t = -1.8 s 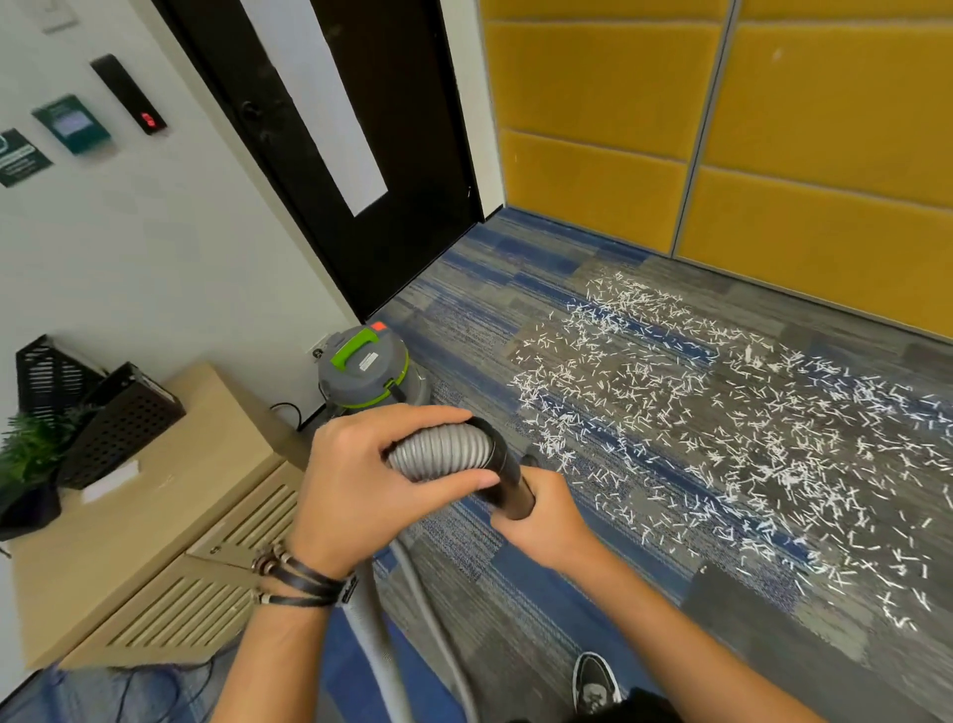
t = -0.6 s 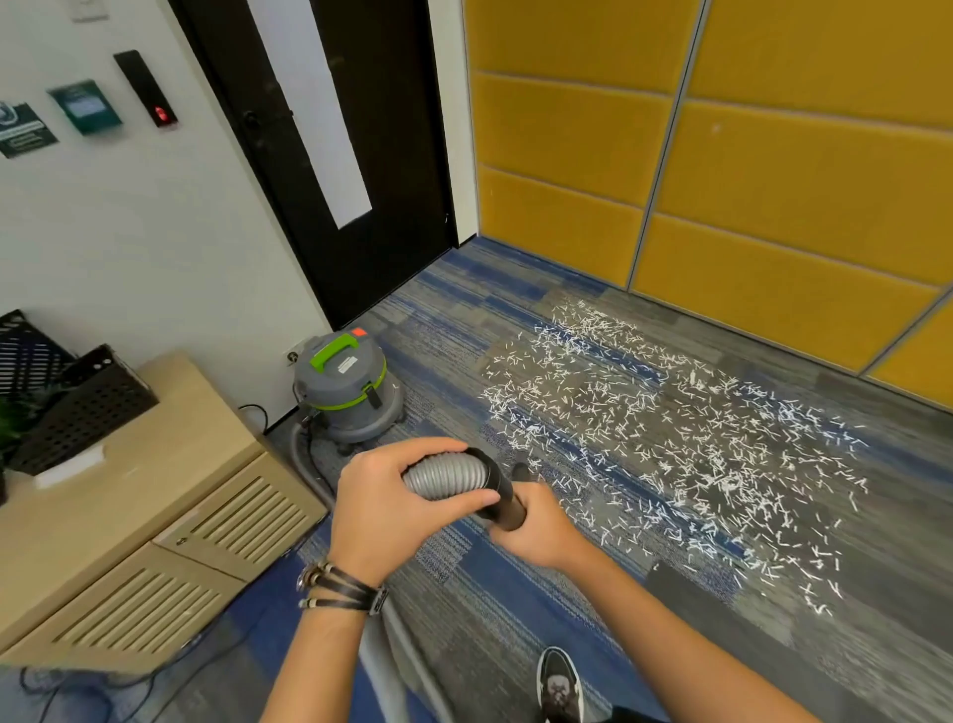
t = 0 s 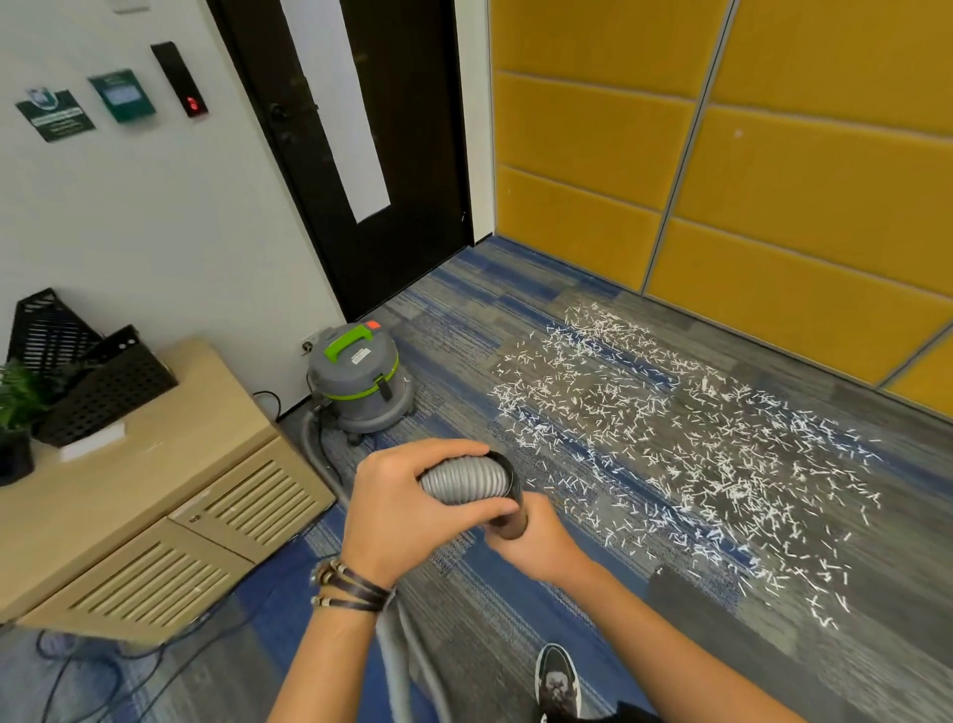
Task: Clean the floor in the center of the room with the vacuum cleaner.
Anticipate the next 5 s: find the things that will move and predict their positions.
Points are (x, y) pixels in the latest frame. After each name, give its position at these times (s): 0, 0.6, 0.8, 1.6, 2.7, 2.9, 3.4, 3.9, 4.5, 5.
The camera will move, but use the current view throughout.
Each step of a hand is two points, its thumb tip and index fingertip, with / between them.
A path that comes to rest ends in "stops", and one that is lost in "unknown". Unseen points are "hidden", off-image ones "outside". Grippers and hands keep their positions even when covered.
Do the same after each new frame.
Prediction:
vacuum cleaner wand with grey ribbed hose: (505, 483) (512, 498) (523, 496) (534, 526) (496, 630) (504, 648) (541, 661) (684, 644) outside outside
left hand: (514, 503)/(490, 451) (507, 517)/(481, 462) (526, 521)/(505, 467) (523, 551)/(498, 481) (473, 687)/(452, 596) (481, 708)/(459, 612) outside/(506, 634) outside/(689, 624) outside outside
right hand: (493, 534)/(503, 532) (511, 543)/(520, 542) (519, 538)/(533, 539) (535, 587)/(545, 588) (519, 674)/(532, 677) (537, 695)/(551, 703) (551, 695)/(569, 700) (653, 675)/(677, 685) outside outside

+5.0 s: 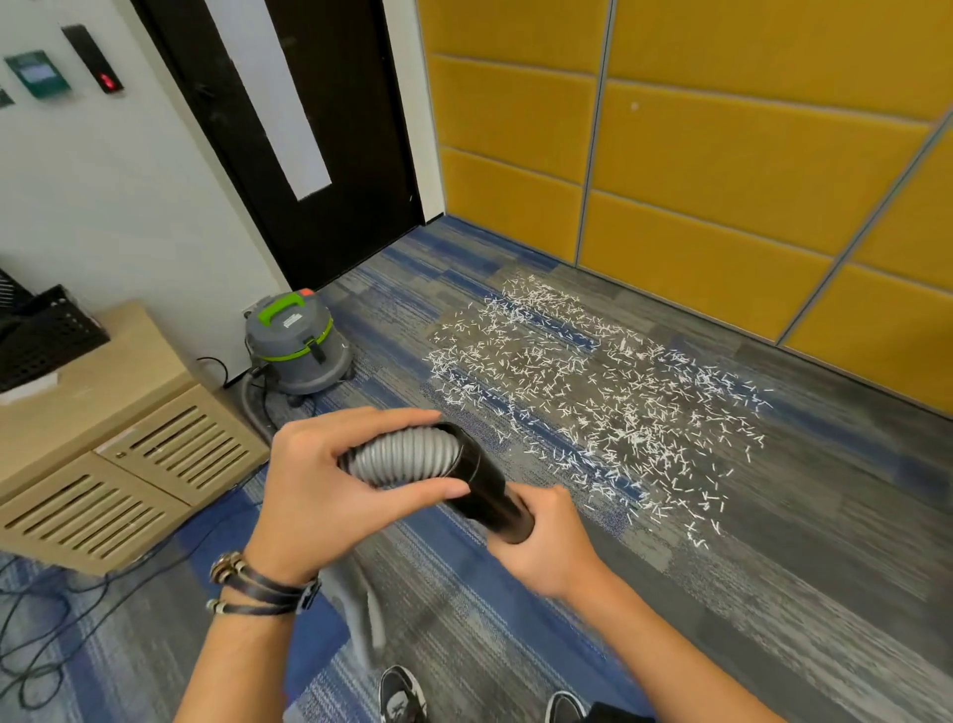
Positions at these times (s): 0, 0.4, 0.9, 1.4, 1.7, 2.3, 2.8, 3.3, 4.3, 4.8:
vacuum cleaner wand with grey ribbed hose: (476, 473) (509, 491) (544, 492) (570, 495) (598, 516) (615, 511) (643, 525) (650, 495) (689, 534) (718, 524)
left hand: (461, 485)/(437, 417) (504, 505)/(483, 445) (549, 513)/(523, 446) (583, 512)/(552, 448) (618, 537)/(584, 466) (634, 524)/(601, 455) (663, 540)/(628, 476) (671, 511)/(633, 446) (713, 552)/(675, 484) (737, 537)/(705, 472)
right hand: (497, 533)/(517, 534) (522, 538)/(539, 538) (546, 546)/(566, 544) (576, 542)/(595, 544) (592, 561)/(613, 565) (615, 566)/(641, 569) (642, 579)/(668, 583) (646, 545)/(674, 551) (677, 583)/(699, 588) (693, 569)/(722, 576)

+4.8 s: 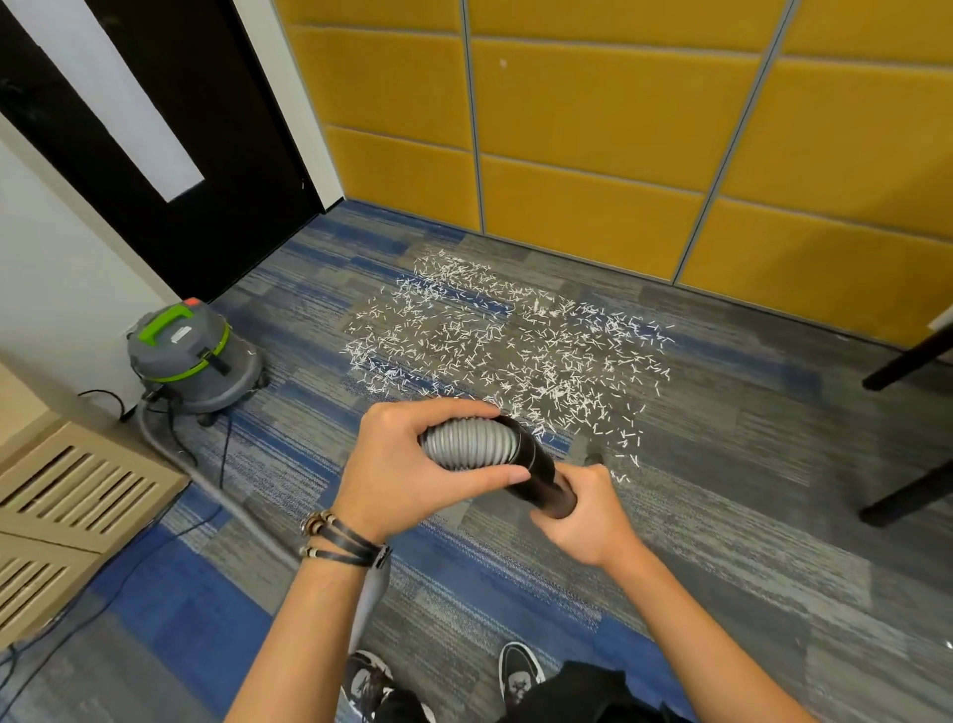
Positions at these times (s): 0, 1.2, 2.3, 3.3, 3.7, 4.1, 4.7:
vacuum cleaner wand with grey ribbed hose: (532, 459) (554, 427) (431, 365) (301, 341) (295, 328) (320, 315) (394, 310)
left hand: (518, 468)/(495, 412) (548, 422)/(524, 379) (408, 348)/(394, 313) (240, 322)/(242, 286) (238, 309)/(238, 273) (272, 296)/(261, 257) (359, 285)/(345, 250)
right hand: (537, 506)/(553, 507) (568, 477)/(583, 474) (451, 422)/(463, 416) (337, 403)/(346, 399) (328, 390)/(334, 382) (356, 379)/(362, 370) (422, 375)/(430, 363)

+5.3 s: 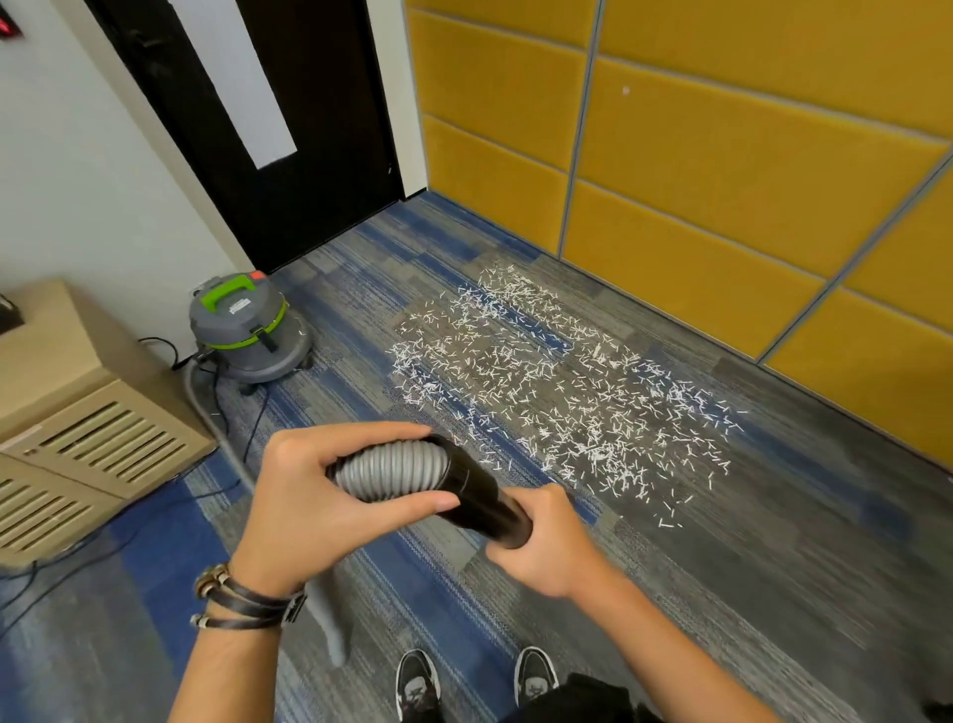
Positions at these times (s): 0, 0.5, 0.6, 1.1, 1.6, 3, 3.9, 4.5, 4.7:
vacuum cleaner wand with grey ribbed hose: (468, 483) (356, 459) (332, 452) (202, 446) (139, 438) (211, 344) (234, 286) (121, 321) (78, 330)
left hand: (450, 497)/(426, 429) (316, 469)/(294, 407) (283, 464)/(268, 403) (95, 457)/(106, 397) (28, 446)/(40, 393) (142, 326)/(152, 290) (183, 252)/(183, 228) (42, 295)/(57, 270) outside/(12, 285)
right hand: (494, 538)/(514, 540) (394, 508)/(409, 504) (369, 502)/(382, 497) (262, 502)/(276, 498) (215, 483)/(207, 478) (260, 400)/(259, 389) (276, 348)/(287, 344) (180, 385)/(173, 374) (140, 382)/(132, 376)

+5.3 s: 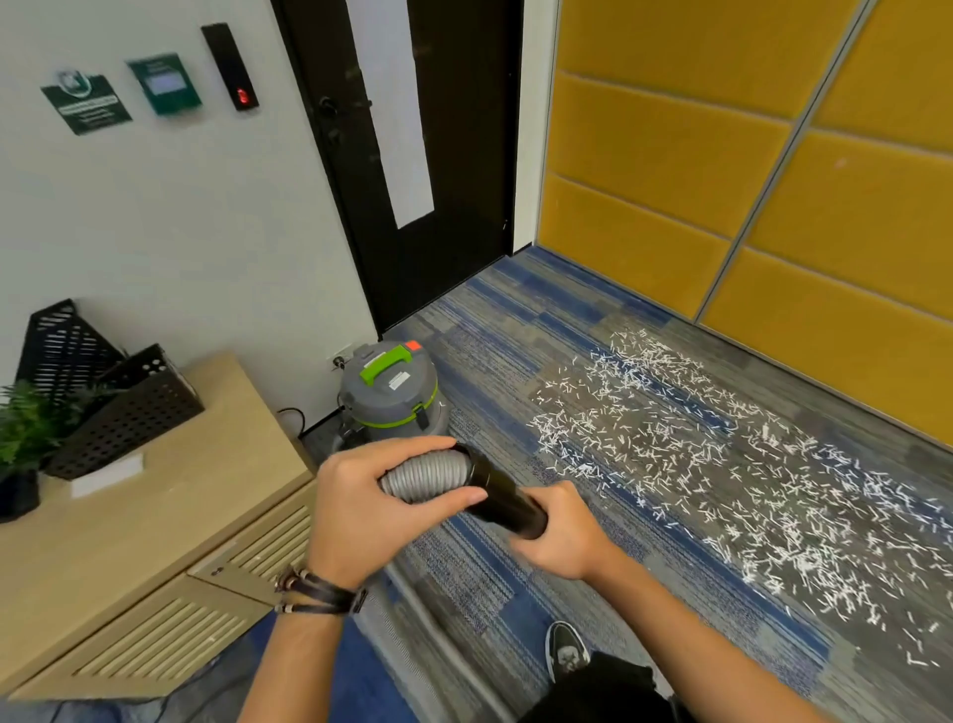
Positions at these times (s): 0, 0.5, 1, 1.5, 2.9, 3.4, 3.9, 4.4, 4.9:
vacuum cleaner wand with grey ribbed hose: (490, 486) (517, 435) (562, 452) (589, 452) (584, 447) (574, 427) (584, 398) (596, 364) (611, 333)
left hand: (477, 493)/(452, 442) (516, 429)/(489, 385) (570, 447)/(544, 401) (605, 445)/(580, 393) (594, 433)/(570, 394) (588, 412)/(562, 369) (596, 377)/(569, 340) (618, 340)/(589, 311) (632, 312)/(603, 288)
right hand: (515, 536)/(525, 533) (529, 488)/(537, 484) (560, 499)/(571, 496) (572, 502)/(590, 502) (575, 500)/(592, 500) (554, 478)/(572, 476) (568, 449)/(585, 444) (576, 412)/(592, 405) (589, 380)/(607, 371)

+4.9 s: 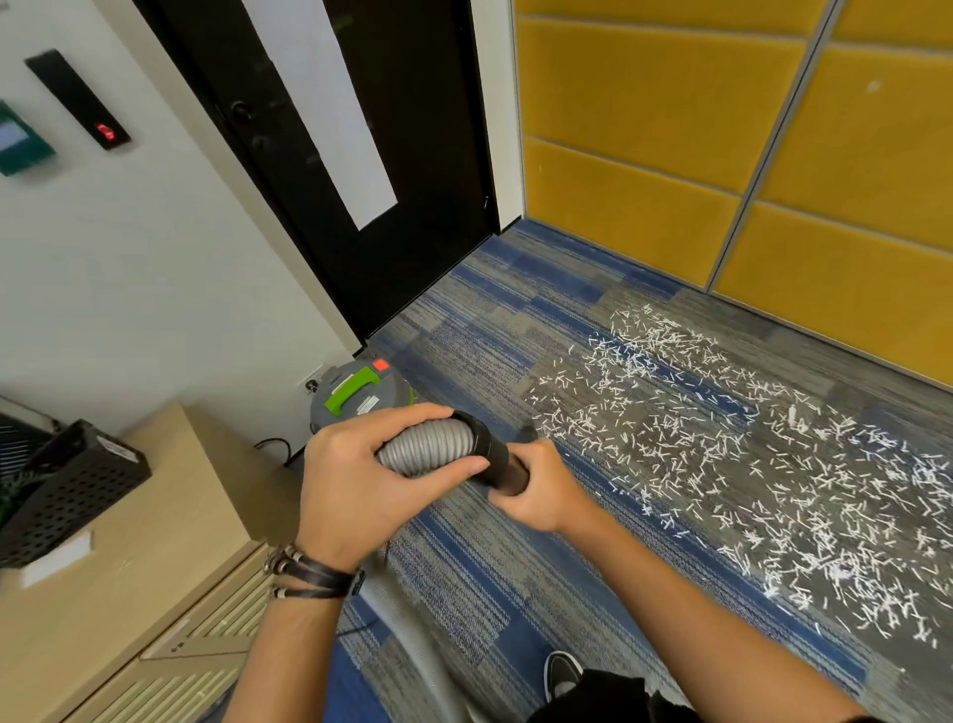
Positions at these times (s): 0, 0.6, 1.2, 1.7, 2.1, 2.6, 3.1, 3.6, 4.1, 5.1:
vacuum cleaner wand with grey ribbed hose: (488, 449) (502, 448) (523, 431) (517, 430) (504, 424) (498, 433) (488, 417) (516, 477) (504, 581) (491, 600)
left hand: (478, 458)/(449, 410) (490, 451)/(463, 406) (521, 434)/(492, 392) (513, 431)/(484, 386) (493, 422)/(468, 385) (485, 433)/(460, 391) (488, 419)/(458, 379) (501, 488)/(474, 436) (476, 631)/(454, 554) (467, 665)/(436, 583)
right hand: (489, 485)/(502, 483) (505, 481)/(513, 477) (524, 463)/(533, 463) (511, 462)/(522, 459) (510, 455)/(519, 451) (500, 468)/(507, 467) (492, 453)/(500, 445) (516, 511)/(525, 514) (516, 596)/(526, 605) (501, 613)/(513, 625)

